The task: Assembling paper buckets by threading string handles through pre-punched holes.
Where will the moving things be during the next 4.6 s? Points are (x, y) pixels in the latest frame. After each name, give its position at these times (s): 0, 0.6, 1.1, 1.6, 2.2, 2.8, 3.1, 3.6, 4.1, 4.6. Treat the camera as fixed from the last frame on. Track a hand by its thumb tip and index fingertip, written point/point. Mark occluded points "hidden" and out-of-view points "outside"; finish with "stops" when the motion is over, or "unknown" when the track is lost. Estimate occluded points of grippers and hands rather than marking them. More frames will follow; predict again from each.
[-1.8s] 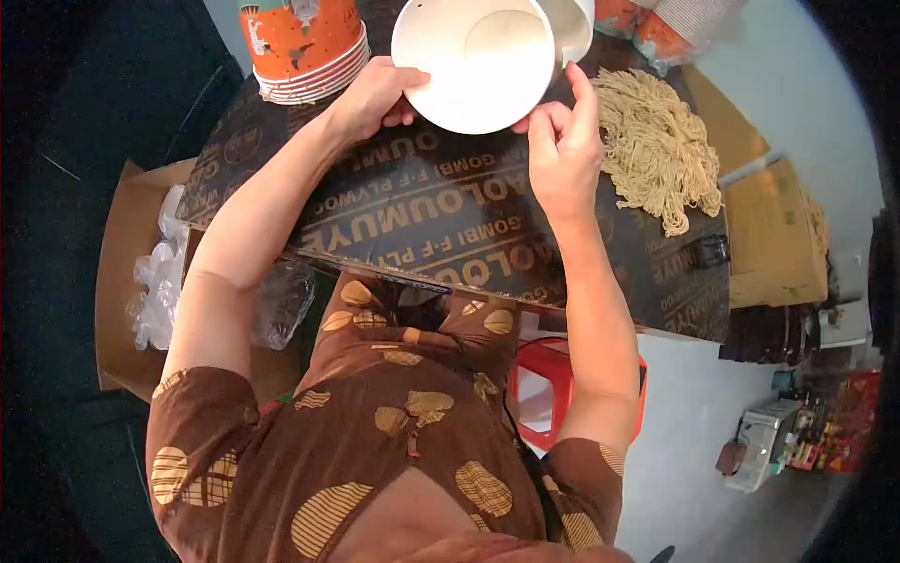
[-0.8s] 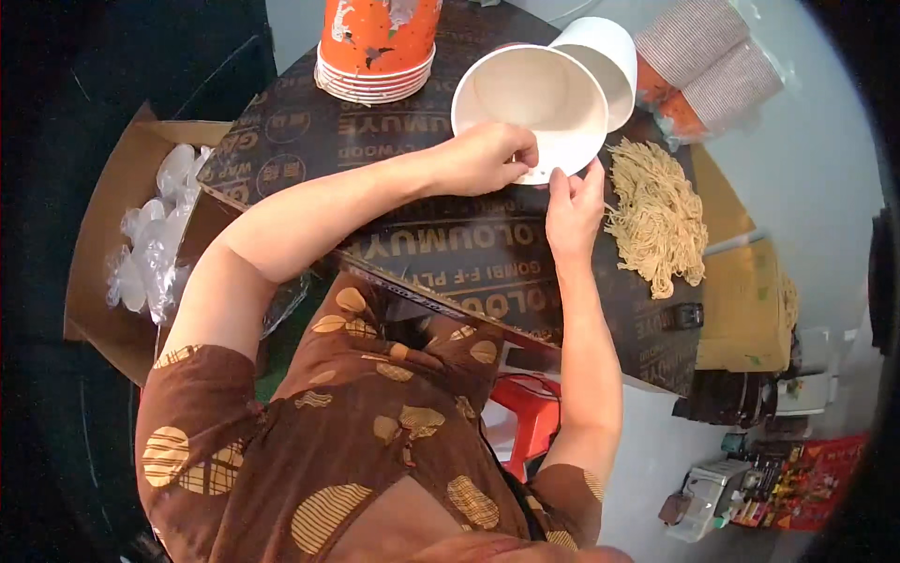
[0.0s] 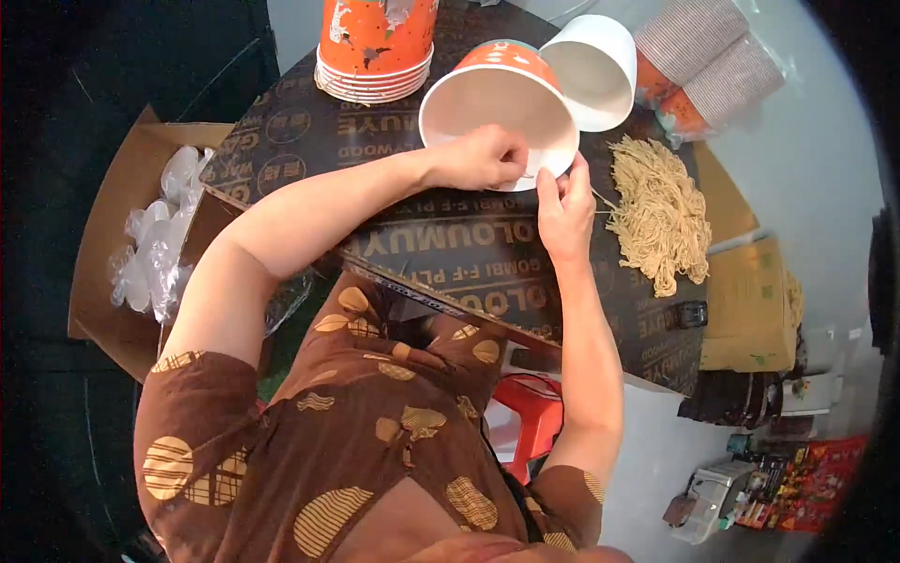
orange printed paper bucket: (499, 108) (486, 106) (485, 80) (494, 83) (494, 83) (494, 83) (494, 83) (499, 82) (564, 109) (579, 120)
tan string handle: hidden (537, 158) (544, 194) (537, 191) (526, 187) (531, 176) (527, 178) (546, 162) (564, 160) (552, 162)
left hand: (521, 171)/(513, 173) (517, 186)/(524, 155) (519, 155)/(476, 151) (538, 175)/(529, 197) (520, 186)/(514, 192) (533, 152)/(506, 188) (530, 168)/(510, 185) (517, 151)/(498, 139) (520, 151)/(511, 147) (525, 167)/(514, 163)
right hand: (542, 171)/(565, 144) (545, 175)/(558, 146) (565, 174)/(574, 150) (541, 180)/(551, 141) (531, 192)/(531, 188) (543, 181)/(543, 186) (530, 184)/(529, 185) (557, 172)/(556, 173) (564, 177)/(571, 178) (555, 176)/(563, 184)

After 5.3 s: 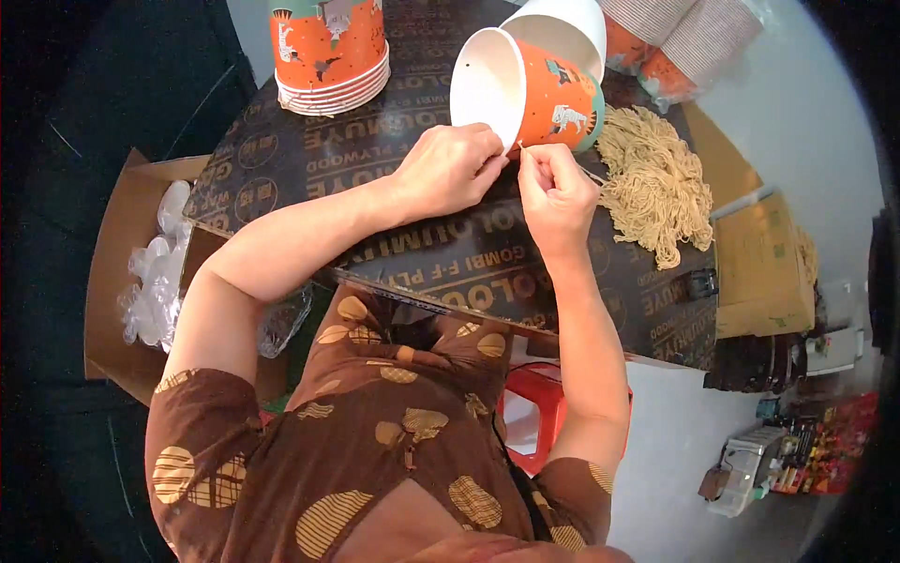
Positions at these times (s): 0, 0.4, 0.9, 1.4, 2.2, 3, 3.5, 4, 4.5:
orange printed paper bucket: (525, 93) (483, 86) (465, 91) (437, 93) (444, 91) (434, 90) (462, 99) (456, 92) (448, 92)
tan string handle: (520, 145) hidden hidden hidden (502, 147) (518, 158) (491, 152) (508, 153) (507, 157)
left hand: (499, 162)/(488, 158) (497, 174)/(491, 167) (495, 175)/(497, 160) (500, 152)/(497, 139) (482, 126)/(487, 148) (482, 139)/(475, 153) (478, 138)/(474, 155) (500, 160)/(480, 167) (500, 136)/(501, 150)
right hand: (526, 158)/(534, 162) (523, 154)/(527, 156) (534, 148)/(541, 164) (518, 152)/(523, 168) (520, 150)/(530, 169) (535, 155)/(536, 144) (511, 158)/(525, 157) (511, 155)/(514, 164) (512, 159)/(515, 172)

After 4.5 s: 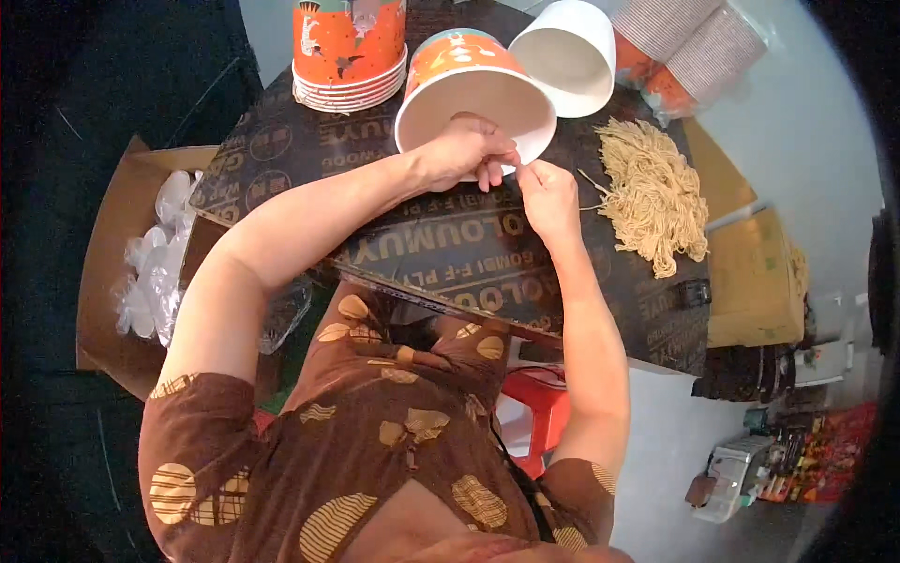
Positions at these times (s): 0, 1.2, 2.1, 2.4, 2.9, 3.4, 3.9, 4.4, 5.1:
orange printed paper bucket: (474, 100) (486, 103) (482, 100) (483, 102) (479, 99) (477, 100) (477, 97) (493, 100) (490, 102)
tan string handle: (517, 165) (513, 164) (515, 232) (518, 230) (513, 224) (511, 223) (508, 222) (516, 225) (520, 223)
left hand: (512, 145)/(513, 158) (515, 172)/(508, 177) (510, 174)/(505, 173) (514, 168)/(507, 170) (508, 169)/(504, 167) (505, 171)/(508, 163) (502, 155)/(502, 148) (506, 161)/(509, 151) (498, 151)/(497, 154)
right hand: (521, 167)/(523, 179) (526, 176)/(519, 180) (520, 172)/(514, 154) (520, 170)/(523, 169) (514, 177)/(516, 174) (518, 172)/(518, 164) (516, 171)/(518, 167) (529, 165)/(524, 140) (520, 178)/(524, 183)

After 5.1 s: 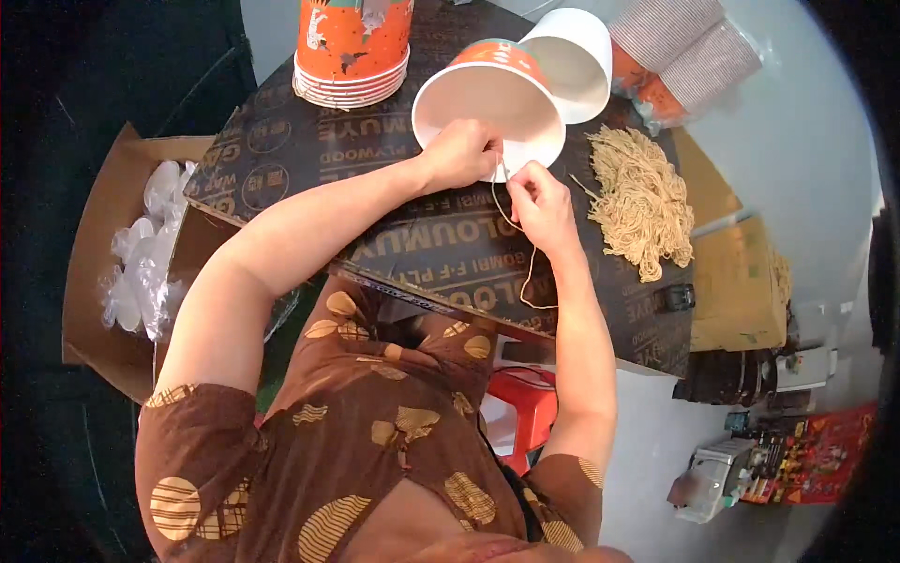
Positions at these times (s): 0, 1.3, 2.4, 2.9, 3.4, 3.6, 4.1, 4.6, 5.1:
tan string handle: (513, 225) (528, 243) (536, 234) (530, 268) stops
left hand: (494, 154)/(493, 156) (510, 166)/(509, 166) (505, 163)/(503, 164) (506, 162)/(503, 164) (505, 158)/(503, 158) (497, 173)/(501, 169) (508, 160)/(503, 162) (513, 167)/(506, 171) (513, 163)/(507, 168)
right hand: (515, 182)/(519, 186) (521, 181)/(516, 185) (551, 179)/(551, 187) (518, 183)/(528, 182) (514, 180)/(518, 179) (516, 179)/(517, 183) (540, 169)/(547, 156) (525, 172)/(545, 166) (520, 168)/(556, 164)

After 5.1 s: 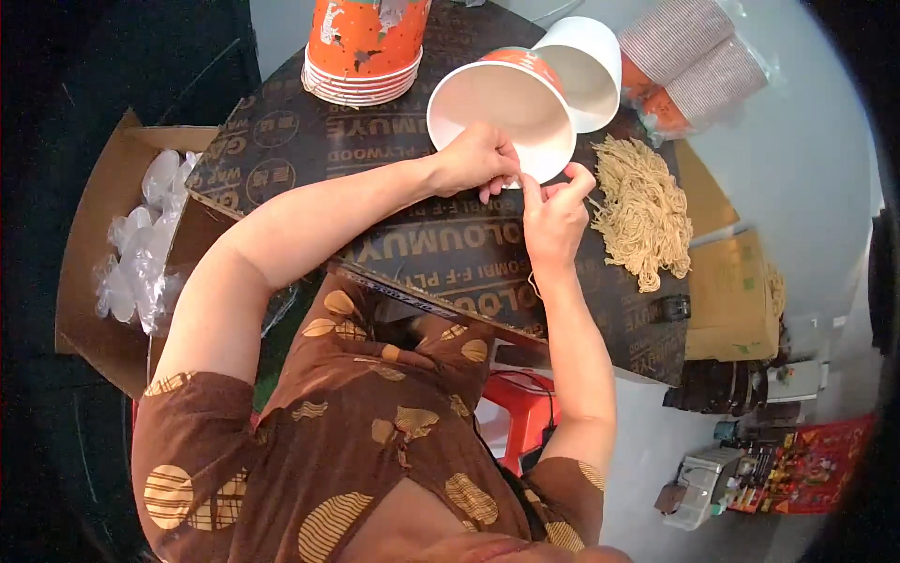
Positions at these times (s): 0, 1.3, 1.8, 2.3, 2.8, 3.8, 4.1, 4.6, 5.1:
orange printed paper bucket: (502, 111) (510, 107) (509, 106) (511, 107) (515, 106) (510, 114) (507, 109) (548, 98) (548, 108)
tan string handle: (532, 280) (532, 278) (532, 279) (531, 278) (530, 277) (531, 273) (530, 272) (534, 271) (545, 259)
left hand: (520, 169)/(513, 174) (510, 173)/(506, 171) (507, 174)/(506, 177) (507, 173)/(504, 176) (506, 172)/(504, 170) (495, 160)/(491, 169) (497, 160)/(491, 163) (534, 201)/(513, 186) (487, 114)/(476, 93)
right hand: (527, 174)/(562, 172) (523, 180)/(527, 179) (523, 179)/(528, 175) (521, 182)/(523, 179) (521, 178)/(518, 178) (524, 193)/(520, 192) (527, 183)/(531, 205) (593, 177)/(605, 159) (584, 167)/(608, 143)

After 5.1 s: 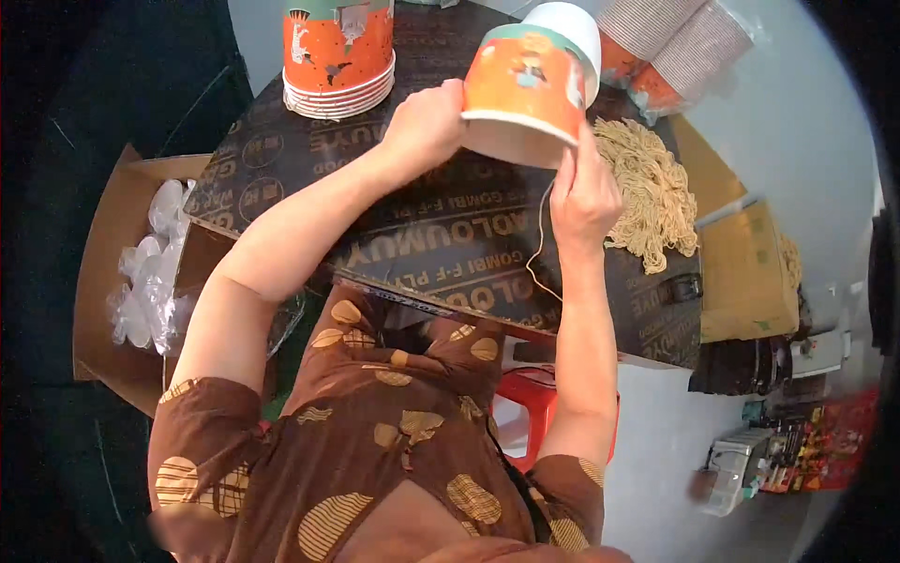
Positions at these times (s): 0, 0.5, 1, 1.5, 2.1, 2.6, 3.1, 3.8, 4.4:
orange printed paper bucket: (525, 96) (474, 42) (461, 42) (480, 53) (482, 63) (482, 67) (481, 59) (495, 79) (498, 81)
tan string handle: (539, 249) (537, 137) (528, 132) (505, 161) (486, 174) stops
left hand: (466, 110)/(454, 91) (444, 78)/(459, 82) (451, 70)/(472, 79) (462, 92)/(477, 100) (466, 106)/(483, 138) (464, 113)/(487, 146) (459, 109)/(482, 140) (471, 128)/(491, 161) (471, 129)/(493, 163)
right hand: (568, 150)/(588, 122) (543, 158)/(542, 152) (579, 156)/(569, 153) (596, 151)/(591, 129) (551, 154)/(548, 154) (537, 158)/(532, 147) (549, 154)/(542, 158) (526, 162)/(539, 169) (521, 162)/(535, 169)

